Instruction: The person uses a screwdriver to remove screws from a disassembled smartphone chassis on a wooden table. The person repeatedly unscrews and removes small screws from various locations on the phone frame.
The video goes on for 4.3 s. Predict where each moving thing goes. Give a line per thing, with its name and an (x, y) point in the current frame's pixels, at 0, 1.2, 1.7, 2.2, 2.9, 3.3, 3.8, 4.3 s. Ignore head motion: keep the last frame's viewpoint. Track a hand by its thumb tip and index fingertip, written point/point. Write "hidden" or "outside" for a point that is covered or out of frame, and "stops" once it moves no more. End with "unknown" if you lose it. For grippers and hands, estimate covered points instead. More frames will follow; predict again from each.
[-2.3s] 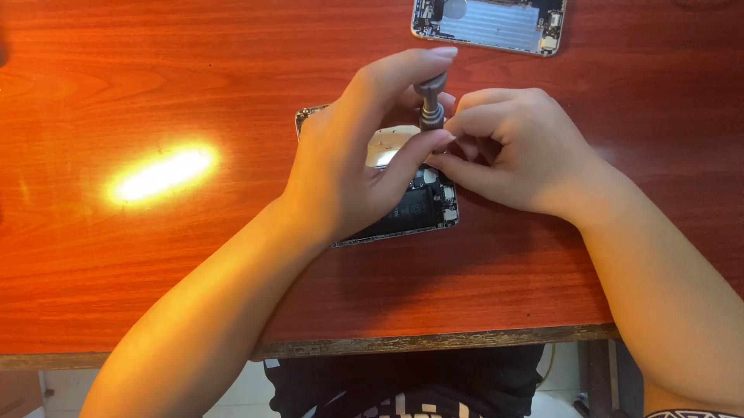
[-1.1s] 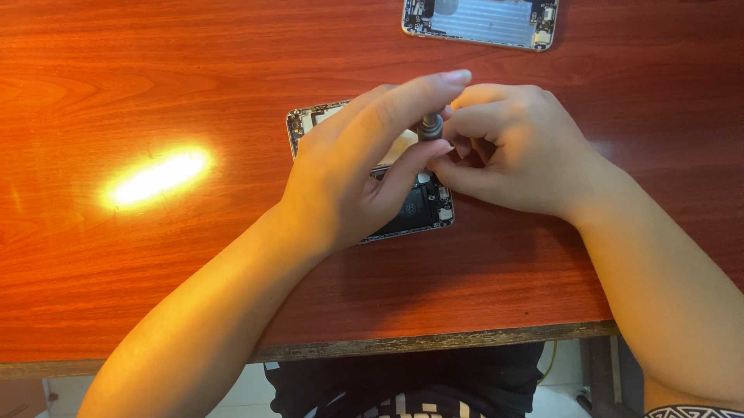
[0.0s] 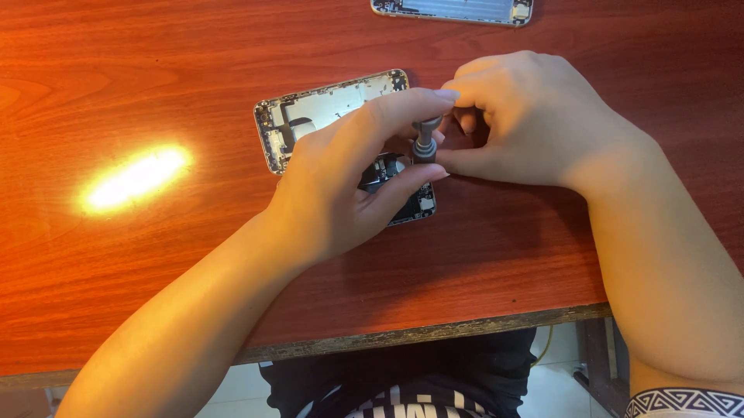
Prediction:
silver precision screwdriver: (424, 146) hidden hidden hidden (300, 37) (314, 47) (327, 60) (332, 60)
left hand: (438, 164)/(442, 105) (481, 190)/(476, 212) (462, 185)/(475, 204) (434, 180)/(473, 206) (315, 52)/(289, 37) (330, 65)/(301, 44) (350, 71)/(304, 15) (353, 72)/(322, 10)
right hand: (441, 152)/(459, 141) (449, 159)/(470, 144) (452, 162)/(460, 150) (453, 153)/(456, 145) (432, 152)/(457, 142) (425, 136)/(446, 125) (367, 116)/(378, 117) (423, 64)/(432, 67)

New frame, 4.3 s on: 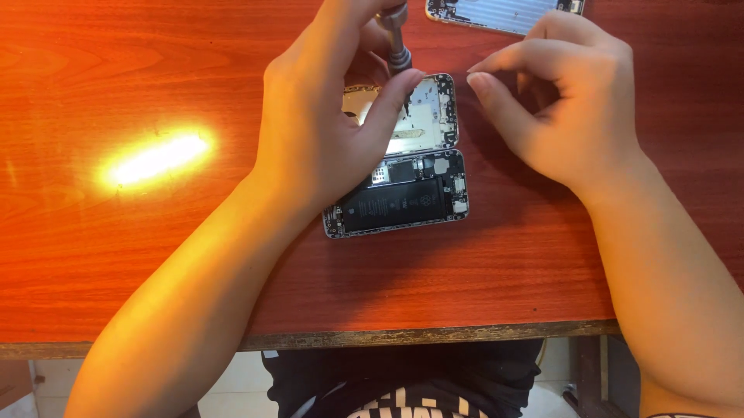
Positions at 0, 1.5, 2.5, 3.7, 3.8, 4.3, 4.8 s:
silver precision screwdriver: (399, 58) (397, 43) (438, 85) (444, 83) (444, 84) (446, 87) (439, 90)
left hand: (412, 72)/(404, 9) (417, 66)/outside (448, 92)/(449, 34) (444, 95)/(457, 31) (444, 95)/(457, 31) (446, 97)/(462, 32) (444, 98)/(447, 38)
right hand: (473, 71)/(481, 75) (436, 110)/(449, 115) (435, 119)/(446, 115) (437, 117)/(451, 116) (439, 118)/(451, 116) (443, 119)/(451, 116) (454, 131)/(461, 96)

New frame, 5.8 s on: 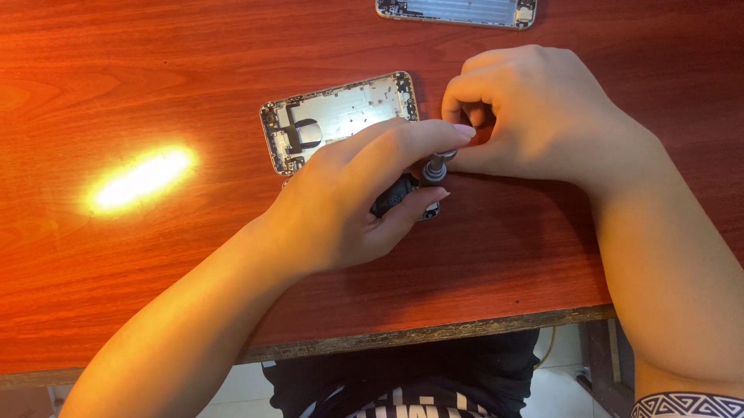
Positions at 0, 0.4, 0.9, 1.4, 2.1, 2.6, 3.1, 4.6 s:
silver precision screwdriver: (435, 170) (438, 176) hidden hidden hidden (329, 48) (353, 69) (397, 115)
left hand: (432, 183)/(458, 139) (435, 187)/(468, 150) (449, 188)/(455, 208) (456, 198)/(471, 213) (443, 187)/(493, 174) (346, 67)/outside (372, 90)/(341, 4) (403, 129)/(416, 65)
right hand: (456, 154)/(471, 143) (463, 152)/(474, 145) (445, 152)/(471, 144) (450, 149)/(465, 146) (476, 150)/(467, 146) (429, 162)/(463, 135) (411, 150)/(425, 127) (416, 143)/(456, 147)

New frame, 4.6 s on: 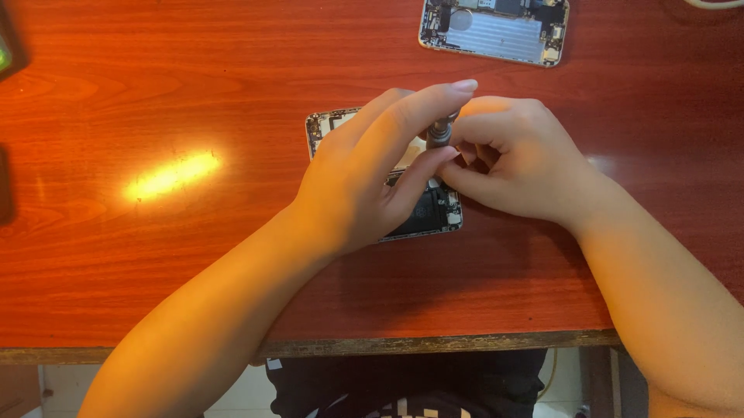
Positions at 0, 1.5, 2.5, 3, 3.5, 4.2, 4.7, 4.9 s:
silver precision screwdriver: (438, 132) (468, 189) hidden hidden (399, 77) (400, 80) (434, 118) (437, 120)
left hand: (440, 146)/(462, 91) (476, 207)/(497, 160) (486, 213)/(500, 234) (469, 212)/(518, 246) (405, 102)/(399, 35) (403, 107)/(405, 33) (437, 135)/(448, 73) (440, 138)/(451, 77)
right hand: (446, 160)/(484, 166) (481, 173)/(500, 172) (472, 175)/(498, 174) (488, 180)/(487, 178) (452, 181)/(491, 175) (452, 160)/(458, 154) (428, 151)/(452, 156) (433, 151)/(458, 155)

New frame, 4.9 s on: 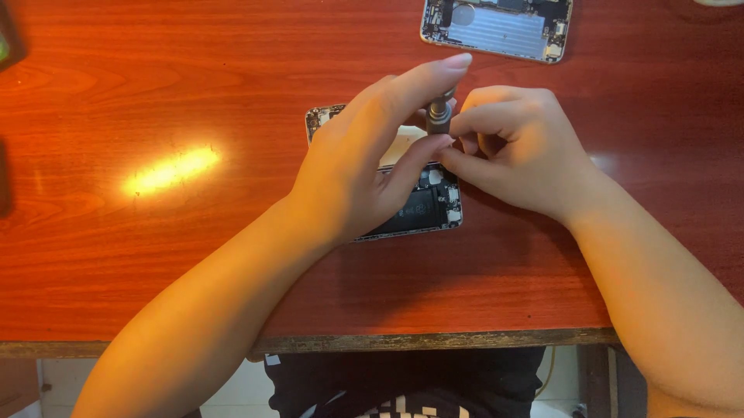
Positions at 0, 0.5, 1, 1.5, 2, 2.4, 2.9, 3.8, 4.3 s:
silver precision screwdriver: (438, 115) (440, 117) (421, 110) (440, 145) (441, 147) (443, 148) (444, 145) (436, 127) (435, 129)
left hand: (440, 133)/(452, 71) (443, 135)/(458, 75) (436, 135)/(430, 62) (446, 171)/(464, 110) (443, 172)/(472, 119) (445, 172)/(472, 119) (450, 169)/(470, 112) (446, 146)/(451, 79) (443, 153)/(454, 81)
right hand: (434, 147)/(459, 152) (435, 145)/(476, 158) (453, 143)/(461, 141) (462, 170)/(480, 164) (462, 170)/(482, 166) (463, 169)/(484, 168) (458, 172)/(466, 162) (433, 163)/(455, 167) (448, 179)/(454, 169)

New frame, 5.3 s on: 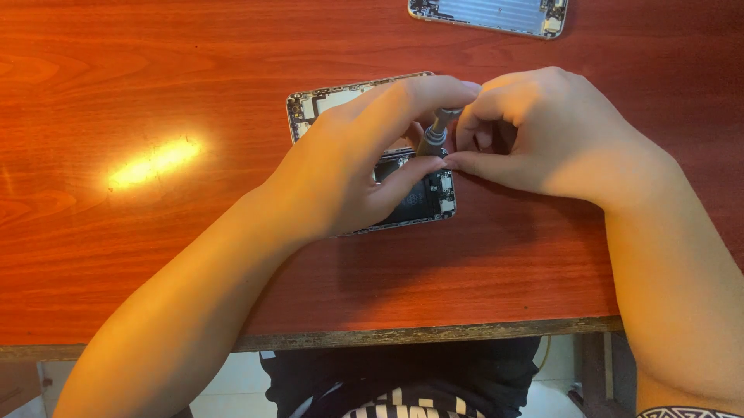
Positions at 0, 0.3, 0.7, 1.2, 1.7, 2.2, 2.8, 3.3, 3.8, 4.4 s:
silver precision screwdriver: (435, 135) hidden hidden hidden hidden hidden hidden (355, 32) (334, 32) (381, 70)
left hand: (440, 159)/(467, 99) (470, 171)/(463, 178) (455, 170)/(458, 189) (467, 182)/(448, 176) (450, 162)/(463, 169) (471, 174)/(468, 182) (433, 153)/(496, 105) (376, 65)/outside (355, 62)/outside (397, 99)/(377, 9)

